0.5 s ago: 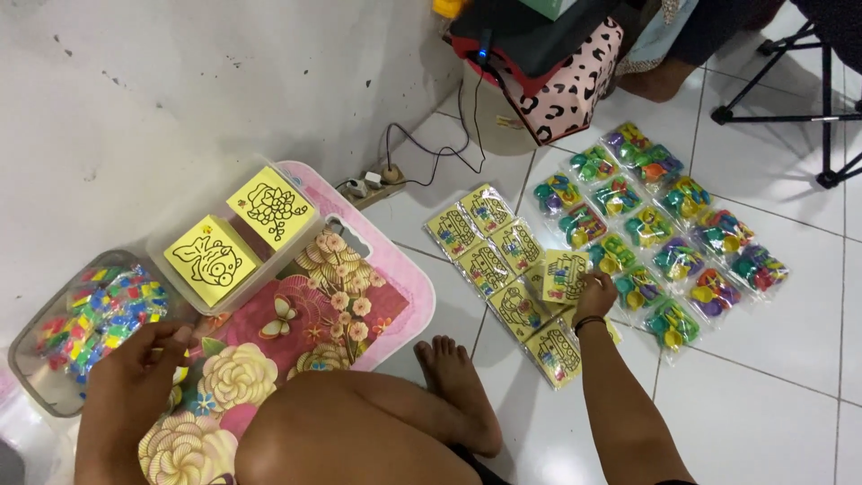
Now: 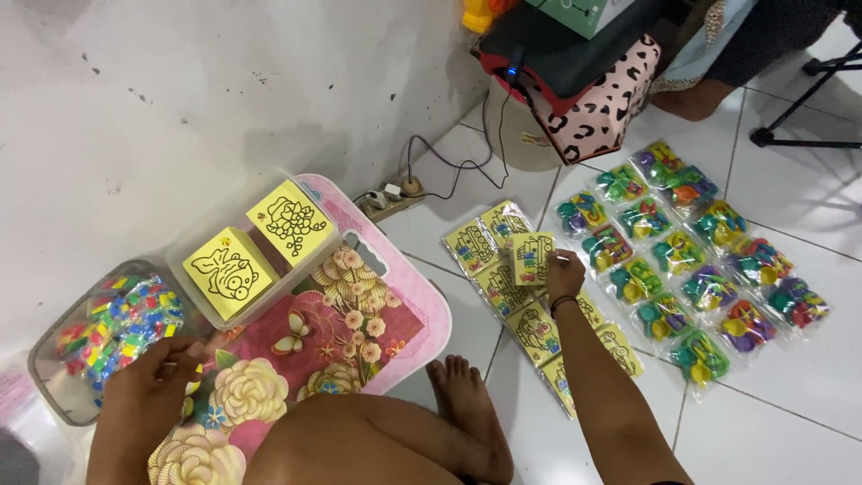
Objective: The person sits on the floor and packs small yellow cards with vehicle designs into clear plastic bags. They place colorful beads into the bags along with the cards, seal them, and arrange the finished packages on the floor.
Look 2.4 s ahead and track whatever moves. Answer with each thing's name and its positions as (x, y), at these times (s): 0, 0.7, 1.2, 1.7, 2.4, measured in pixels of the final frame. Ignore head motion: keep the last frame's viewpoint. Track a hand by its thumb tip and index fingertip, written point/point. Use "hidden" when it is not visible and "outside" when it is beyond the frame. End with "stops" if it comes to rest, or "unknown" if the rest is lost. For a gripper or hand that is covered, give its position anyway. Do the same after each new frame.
bagged yellow vehicle card: (532, 259) (528, 256) (507, 259) stops
left hand: (195, 362)/(194, 348) (238, 345)/(240, 342) stops
right hand: (551, 255)/(553, 253) (528, 259)/(538, 245) (500, 276)/(498, 247) stops

